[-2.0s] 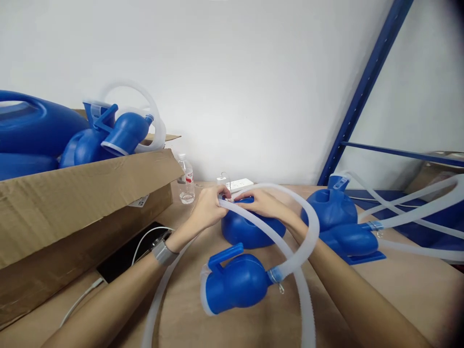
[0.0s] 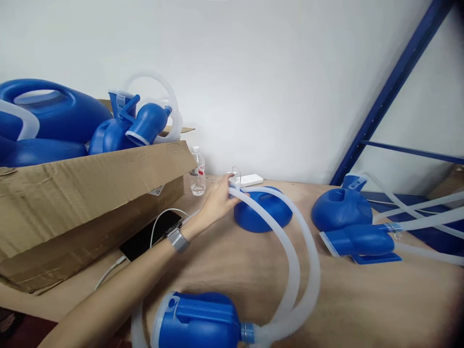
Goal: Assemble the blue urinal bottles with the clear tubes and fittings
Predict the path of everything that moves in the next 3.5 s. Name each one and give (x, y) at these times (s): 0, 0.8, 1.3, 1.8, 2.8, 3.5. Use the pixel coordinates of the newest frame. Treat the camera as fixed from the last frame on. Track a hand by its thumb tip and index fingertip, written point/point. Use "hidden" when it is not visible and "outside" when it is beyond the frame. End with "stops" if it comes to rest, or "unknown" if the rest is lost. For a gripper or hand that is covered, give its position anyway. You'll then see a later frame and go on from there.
blue urinal bottle: (262, 210) (264, 209) (264, 209) (264, 209) (261, 192) (284, 191)
blue funnel cup with handle: (199, 322) (199, 322) (199, 322) (221, 300) (250, 222) (278, 218)
clear corrugated tube: (310, 251) (313, 252) (316, 254) (331, 244) (279, 302) (305, 283)
left hand: (245, 195)/(236, 174) (206, 214)/(203, 207) (196, 217)/(200, 214) (211, 211)/(209, 208) (219, 230)/(224, 221) (221, 235)/(227, 226)

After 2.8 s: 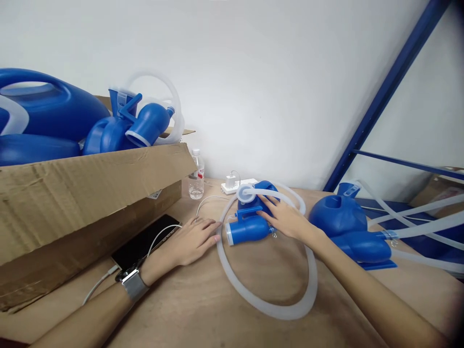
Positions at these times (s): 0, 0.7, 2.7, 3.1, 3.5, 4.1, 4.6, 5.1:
blue urinal bottle: (261, 197) (283, 196) (299, 188) stops
blue funnel cup with handle: (249, 227) (277, 224) (268, 199) stops
clear corrugated tube: (279, 311) (303, 290) (301, 230) stops
blue funnel cup with handle: (364, 248) (364, 248) (334, 269) (243, 249) (255, 238) (264, 239) (257, 240) (266, 244)
clear corrugated tube: (431, 226) (431, 226) (420, 224) (430, 227) (422, 223) (433, 229) (422, 234) (437, 234)
clear round lid with tab: hidden hidden (297, 271) (216, 243) (212, 226) (217, 244) (219, 239) (221, 235)
white plastic ring: hidden hidden hidden hidden (231, 226) (236, 228) (229, 229) (233, 236)
left hand: (220, 236)/(224, 226) (222, 241)/(227, 231) (224, 244)/(228, 234) (232, 257)/(232, 220) (231, 234)/(215, 222) (222, 244)/(228, 243) (236, 257)/(228, 254) (217, 237)/(224, 225)
right hand: (260, 209)/(258, 193) (292, 208)/(285, 195) (353, 276)/(337, 238) (252, 262)/(257, 240) (256, 245)/(267, 246) (260, 246)/(265, 238) (254, 249)/(260, 239) (262, 255)/(264, 237)

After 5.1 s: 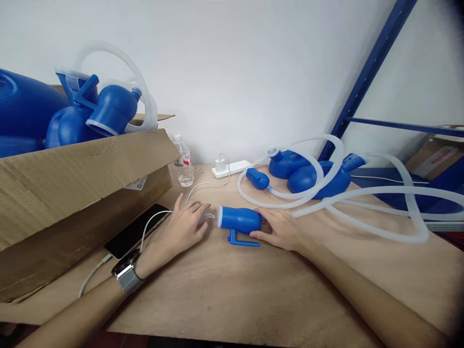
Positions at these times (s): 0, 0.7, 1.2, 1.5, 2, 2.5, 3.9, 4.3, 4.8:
blue funnel cup with handle: (239, 220) (246, 218) (249, 223) (250, 225) (259, 215) (244, 224) (237, 210) stops
clear corrugated tube: (399, 190) (411, 192) (403, 196) (395, 199) (397, 201) (391, 221) (387, 221) (388, 219) (387, 192)
clear round lid with tab: (207, 217) (194, 258) stops
white plastic ring: (220, 217) (228, 216) (229, 218) (230, 221) (212, 215) hidden (209, 230) stops
left hand: (205, 220)/(212, 208) (241, 229)/(232, 202) (243, 233)/(231, 209) (240, 231)/(229, 232) (220, 215)/(207, 227) (225, 223)/(234, 208) (230, 209)/(225, 202) (233, 208)/(227, 204) (225, 203)/(225, 209)
right hand: (248, 231)/(252, 215) (246, 244)/(248, 202) (245, 235)/(250, 206) (246, 236)/(250, 206) (257, 226)/(261, 199) (241, 240)/(247, 207) (261, 203)/(261, 216) (261, 202)/(262, 212) (260, 202)/(262, 210)

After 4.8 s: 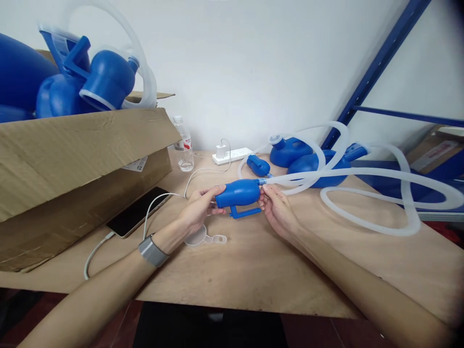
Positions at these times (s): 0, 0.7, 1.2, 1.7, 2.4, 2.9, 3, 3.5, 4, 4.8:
blue funnel cup with handle: (239, 194) (236, 194) (240, 200) (244, 201) (249, 194) (242, 201) (243, 201) (240, 189) (242, 191) (228, 197)
clear corrugated tube: (392, 174) (391, 172) (394, 173) (389, 198) (387, 210) (401, 163) (402, 163) (403, 165) (406, 171) (391, 243)
left hand: (227, 185)/(227, 192) (224, 186)/(224, 190) (229, 188)/(226, 197) (233, 193)/(229, 202) (232, 211)/(244, 202) (232, 189)/(223, 203) (231, 188)/(222, 202) (232, 197)/(227, 181) (232, 208)/(229, 188) (216, 201)/(221, 185)
right hand: (262, 184)/(262, 194) (283, 191)/(256, 181) (268, 180)/(266, 189) (272, 175)/(269, 190) (263, 179)/(271, 191) (267, 174)/(276, 191) (269, 172)/(274, 189) (276, 177)/(273, 179) (281, 174)/(275, 178) (236, 211)/(239, 192)

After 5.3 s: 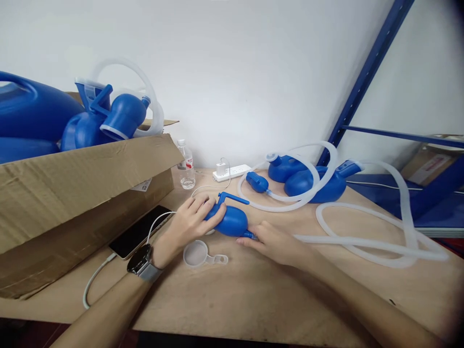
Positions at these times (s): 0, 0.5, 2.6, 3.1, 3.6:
blue urinal bottle: (316, 185) (316, 185) (304, 195) (299, 195) (292, 195)
blue funnel cup with handle: (230, 219) (221, 212) (229, 217) stops
clear corrugated tube: (399, 251) (333, 223) stops
clear cap with spout: (355, 164) (355, 164) hidden hidden (354, 189)
left hand: (207, 211)/(223, 207) (212, 221)/(216, 199) (226, 227)/(224, 206) stops
right hand: (239, 238)/(243, 244) (251, 230)/(245, 213) (323, 176)/(328, 178) (323, 180)/(320, 181) (317, 159)/(322, 160)

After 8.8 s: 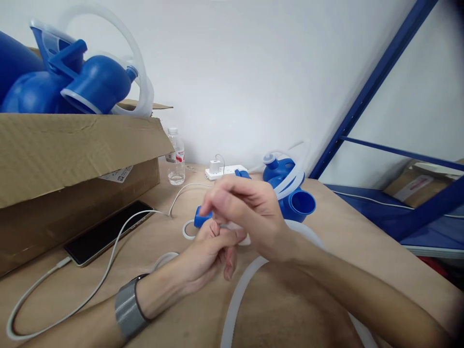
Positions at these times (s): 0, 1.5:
clear cap with spout: (241, 235) (241, 220)
left hand: (250, 232)/(226, 254) (240, 240)/(249, 222)
right hand: (209, 183)/(202, 215) (239, 233)/(242, 199)

